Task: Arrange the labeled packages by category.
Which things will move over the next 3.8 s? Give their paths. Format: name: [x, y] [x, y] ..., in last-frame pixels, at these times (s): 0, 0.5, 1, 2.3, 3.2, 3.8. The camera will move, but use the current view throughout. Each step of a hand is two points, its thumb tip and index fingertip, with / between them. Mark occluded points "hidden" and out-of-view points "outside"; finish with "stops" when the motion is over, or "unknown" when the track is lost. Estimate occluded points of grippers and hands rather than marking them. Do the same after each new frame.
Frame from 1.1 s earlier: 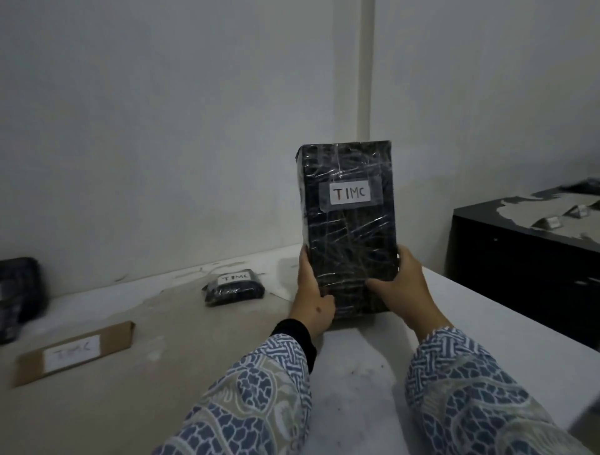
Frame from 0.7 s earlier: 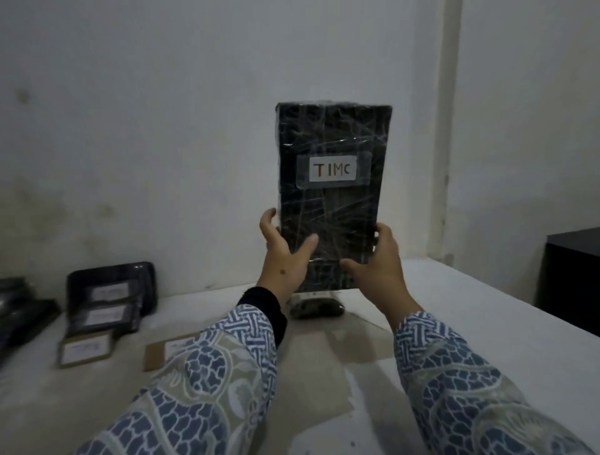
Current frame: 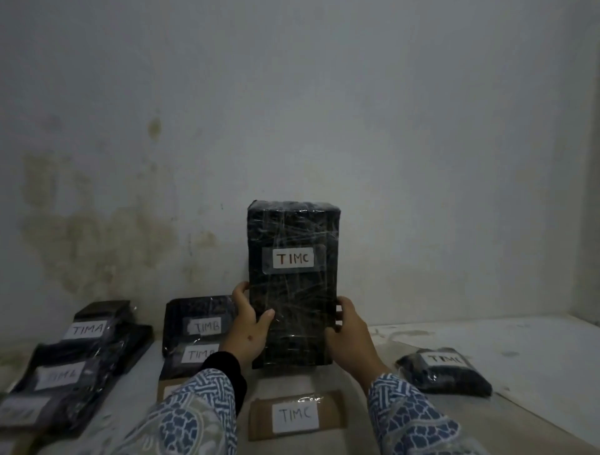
small black wrapped package labeled TIM C: [443, 372] [443, 372] [443, 372] [410, 355] [296, 355] [295, 360]
left hand: [273, 306]/[252, 277] [270, 313]/[255, 285] [284, 297]/[249, 276] [398, 368]/[382, 352] [279, 371]/[268, 339] [279, 421]/[262, 364]
right hand: [329, 327]/[326, 299] [325, 328]/[320, 301] [336, 331]/[344, 289] [426, 380]/[433, 330] [315, 361]/[317, 331] [320, 410]/[333, 381]

